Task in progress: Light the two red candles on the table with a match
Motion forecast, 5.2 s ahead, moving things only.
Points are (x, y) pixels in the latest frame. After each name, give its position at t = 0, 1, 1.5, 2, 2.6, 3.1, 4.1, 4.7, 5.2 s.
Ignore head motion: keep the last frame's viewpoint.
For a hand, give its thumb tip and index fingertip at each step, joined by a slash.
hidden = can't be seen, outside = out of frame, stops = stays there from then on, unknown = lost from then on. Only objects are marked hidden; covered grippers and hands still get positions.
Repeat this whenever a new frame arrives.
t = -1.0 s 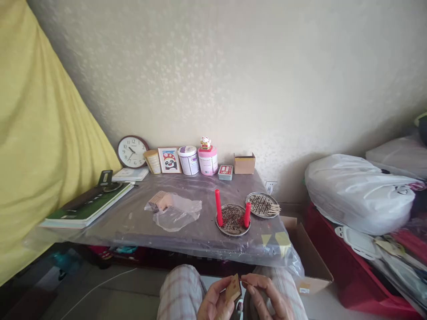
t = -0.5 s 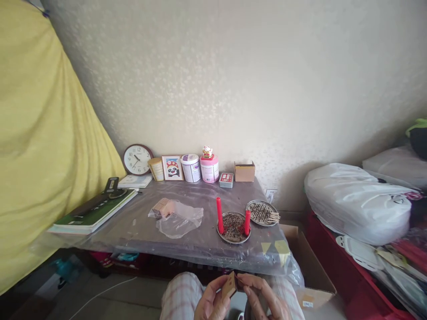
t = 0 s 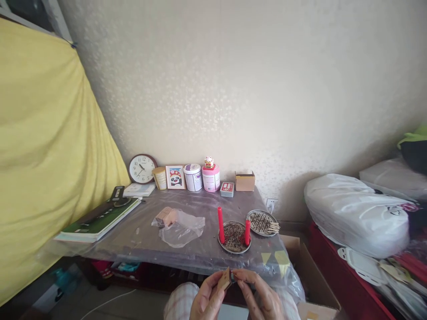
small brown matchbox: (225, 280) (224, 275) (225, 278) (227, 278) (216, 274) (212, 278) (210, 281) stops
wooden matchstick: (234, 281) (233, 276) (234, 275) (242, 266) (249, 254) (257, 250) (258, 232) (257, 223) (255, 221)
left hand: (220, 286)/(222, 273) (217, 282)/(220, 270) (219, 279)/(223, 272) (221, 282)/(224, 272) (207, 277)/(210, 271) (204, 280)/(207, 275) (202, 285)/(204, 277) stops
right hand: (240, 286)/(236, 276) (242, 281)/(238, 277) (245, 277)/(239, 280) (248, 262)/(244, 264) (257, 259)/(254, 261) (264, 251)/(263, 256) (267, 234)/(267, 235) (264, 225)/(264, 228) (261, 223)/(262, 226)

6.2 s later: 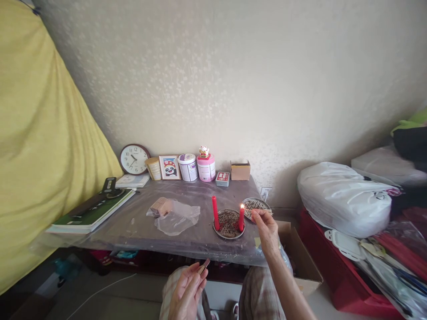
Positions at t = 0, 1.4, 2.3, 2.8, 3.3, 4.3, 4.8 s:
wooden matchstick: (248, 209) (230, 201) (218, 197) stops
right hand: (253, 210)/(253, 214) (234, 203)/(235, 207) (223, 199)/(224, 203) stops

